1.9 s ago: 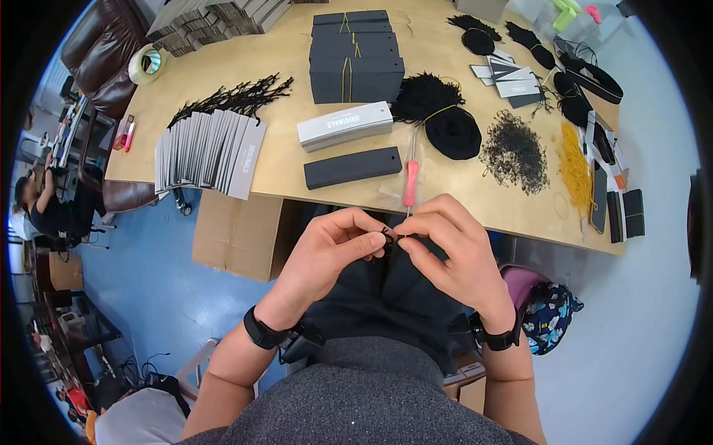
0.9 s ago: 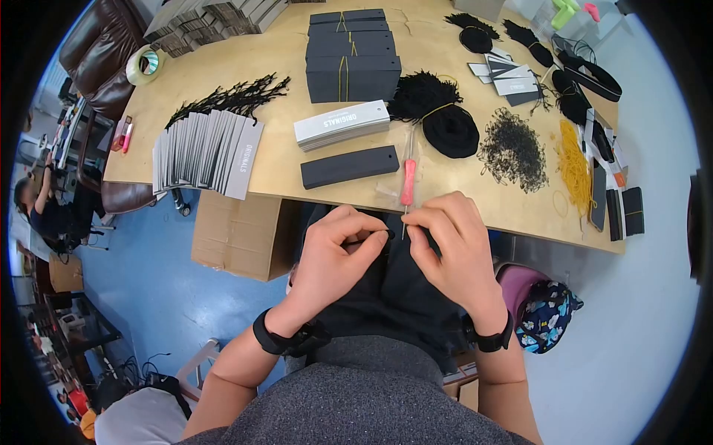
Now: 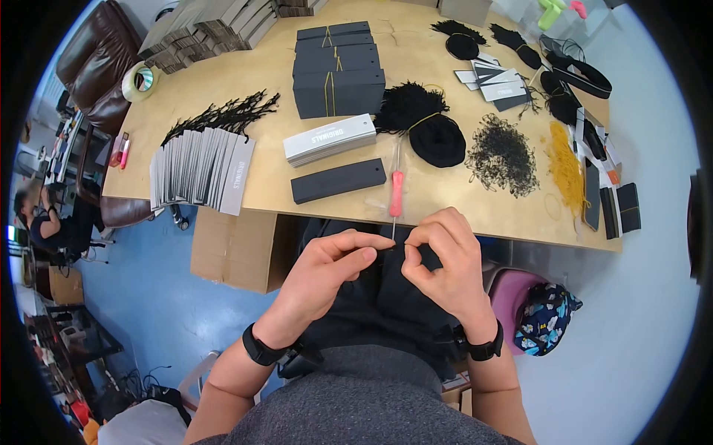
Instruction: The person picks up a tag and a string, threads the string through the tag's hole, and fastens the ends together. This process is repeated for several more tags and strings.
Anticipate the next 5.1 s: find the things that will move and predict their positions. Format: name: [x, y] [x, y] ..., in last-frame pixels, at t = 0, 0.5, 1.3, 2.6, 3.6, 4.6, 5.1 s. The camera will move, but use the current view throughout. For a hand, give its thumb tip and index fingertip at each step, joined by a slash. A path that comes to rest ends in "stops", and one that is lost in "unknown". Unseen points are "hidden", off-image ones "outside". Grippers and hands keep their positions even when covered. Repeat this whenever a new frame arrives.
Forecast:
light grey printed tag: [329, 133] [329, 133] [341, 129] [377, 249] [379, 239] [359, 265] [357, 265]
black string: [400, 244] [421, 240] [423, 264] [418, 279] [400, 247] [389, 271] [367, 270]
left hand: [373, 254]/[387, 244] [366, 248]/[367, 245] [341, 141]/[336, 117] [367, 263]/[376, 236] [379, 250]/[383, 227] [358, 273]/[367, 259] [357, 274]/[370, 259]
right hand: [412, 248]/[419, 242] [467, 244]/[470, 231] [428, 269]/[429, 265] [423, 284]/[426, 280] [407, 253]/[410, 251] [414, 256]/[408, 286] [376, 290]/[375, 261]

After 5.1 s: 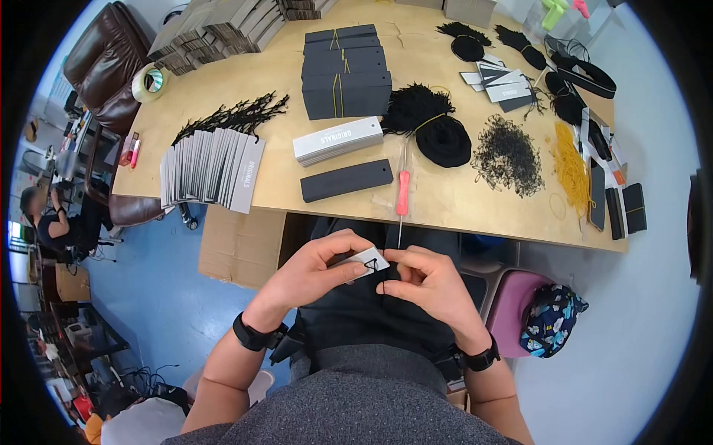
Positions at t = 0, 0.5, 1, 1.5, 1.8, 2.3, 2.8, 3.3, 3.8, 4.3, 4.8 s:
light grey printed tag: [364, 263] [363, 266] [288, 187] [247, 161] [251, 175] stops
black string: [374, 268] [422, 251] [328, 176] [257, 124] hidden hidden hidden hidden hidden hidden hidden
black string: hidden hidden hidden hidden hidden [443, 174] [422, 197] [419, 230] [412, 244] [416, 253] [410, 244]
left hand: [365, 271]/[377, 256] [356, 269]/[377, 246] [274, 197]/[286, 156] [242, 173]/[242, 138] [300, 204]/[310, 173] [410, 217]/[426, 211] [410, 211]/[424, 216] [398, 240]/[412, 240] [405, 251]/[410, 245] [403, 260]/[405, 254] [403, 246]/[407, 243]
right hand: [382, 287]/[382, 258] [458, 241]/[465, 244] [421, 268]/[424, 243] [432, 235]/[433, 224] [450, 160]/[453, 155] [449, 190]/[455, 186] [377, 309]/[381, 300] [436, 230]/[439, 218] [419, 249]/[422, 239] [428, 258]/[431, 246] [504, 195]/[507, 193]

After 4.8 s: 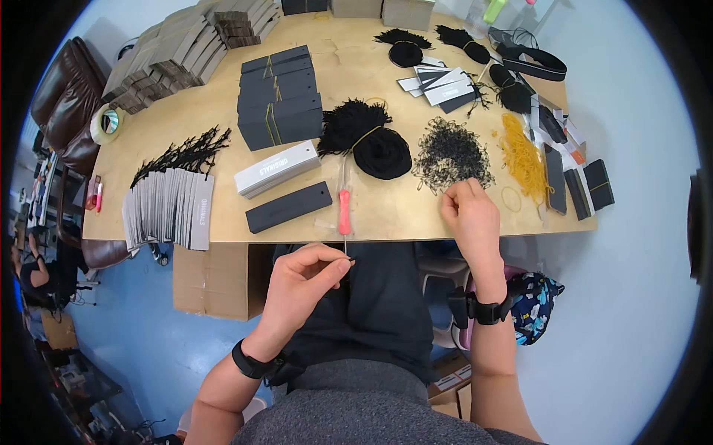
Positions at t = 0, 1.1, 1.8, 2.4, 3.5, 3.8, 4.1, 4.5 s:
black string: [352, 263] [350, 254] [348, 255] [339, 255] [337, 280] stops
right hand: [450, 197]/[453, 195] [362, 254]/[356, 267] [361, 259]/[367, 244] [358, 250]/[361, 245] [352, 280]/[339, 267] [349, 285]/[339, 270] [350, 277]/[341, 265] [349, 285]/[343, 275]

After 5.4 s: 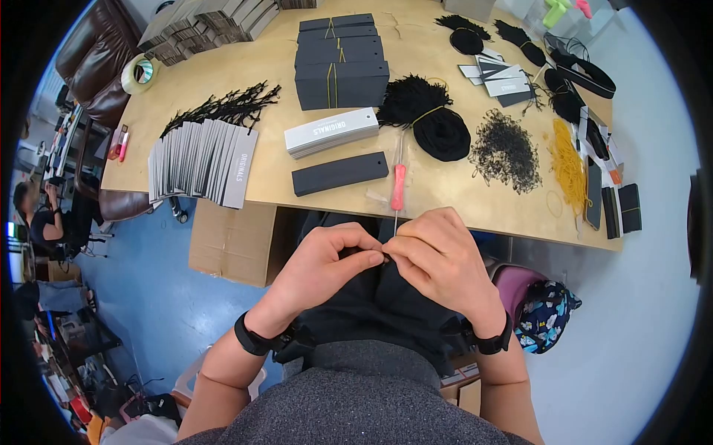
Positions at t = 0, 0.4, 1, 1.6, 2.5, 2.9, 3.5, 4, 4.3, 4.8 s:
light grey printed tag: [330, 127] [330, 127] [330, 127] [330, 127] [330, 127] [330, 127] [330, 127] [356, 149] [359, 164] [378, 230]
black string: [387, 256] [382, 254] [388, 236] [384, 236] [396, 238] [418, 227] [415, 230] [419, 252] [415, 257] [430, 255]
left hand: [378, 258]/[380, 258] [374, 256]/[378, 256] [373, 239]/[374, 234] [375, 242]/[381, 235] [377, 241]/[387, 235] [368, 232]/[383, 224] [353, 146]/[358, 119] [346, 162]/[344, 136] [352, 175]/[352, 155] [361, 238]/[369, 211]
right hand: [399, 257]/[395, 246] [395, 260]/[391, 247] [399, 247]/[407, 237] [392, 244]/[399, 236] [409, 245]/[415, 243] [457, 238]/[463, 235] [422, 235]/[419, 234] [423, 258]/[424, 255] [420, 264]/[420, 259] [433, 261]/[434, 259]

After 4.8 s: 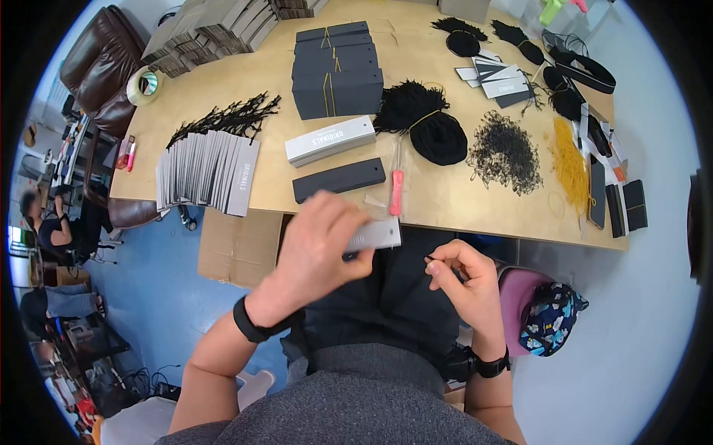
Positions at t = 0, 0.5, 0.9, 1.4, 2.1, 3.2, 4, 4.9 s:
light grey printed tag: [374, 235] [377, 250] [379, 242] [369, 273] [357, 263] [366, 281] [250, 164] [247, 180]
black string: [427, 259] [417, 264] [407, 246] [394, 262] [388, 270] [436, 261] [260, 125] hidden
left hand: [358, 244]/[364, 217] [368, 260]/[375, 233] [377, 252]/[387, 235] [367, 286]/[384, 266] [355, 280]/[370, 260] [362, 298]/[388, 259] [235, 176]/[240, 140] [402, 203]/[419, 213]
right hand: [429, 264]/[431, 263] [421, 269]/[421, 264] [416, 251]/[414, 252] [402, 272]/[394, 258] [403, 274]/[404, 298] [476, 235]/[462, 240] [447, 189]/[450, 176] [383, 294]/[379, 285]

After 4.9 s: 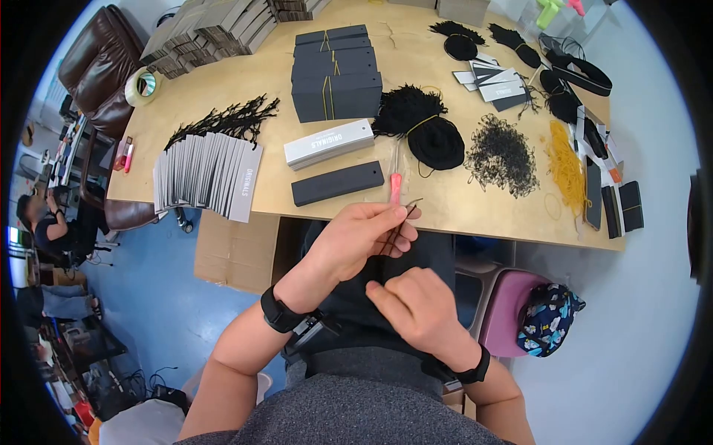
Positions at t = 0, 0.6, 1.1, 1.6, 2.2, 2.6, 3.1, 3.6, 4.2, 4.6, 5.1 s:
black string: [403, 222] [405, 241] [405, 246] [408, 248] [393, 236] [389, 230] [388, 227] [389, 228] [388, 229] [389, 229] [402, 230]
left hand: [400, 206]/[417, 216] [399, 234]/[405, 242] [396, 248]/[399, 252] [398, 251]/[405, 244] [388, 234]/[388, 232] [382, 227]/[381, 226] [376, 224]/[371, 229] [378, 227]/[373, 232] [375, 225]/[373, 232] [375, 225]/[377, 230] [379, 242]/[390, 244]
right hand: [383, 296]/[379, 287] [412, 249]/[418, 236] [422, 244]/[419, 241] [418, 247]/[422, 243] [483, 191]/[482, 179] [474, 185]/[479, 181] [417, 223]/[420, 219] [406, 224]/[406, 226] [395, 234]/[399, 230] [401, 235]/[404, 223] [419, 229]/[424, 226]

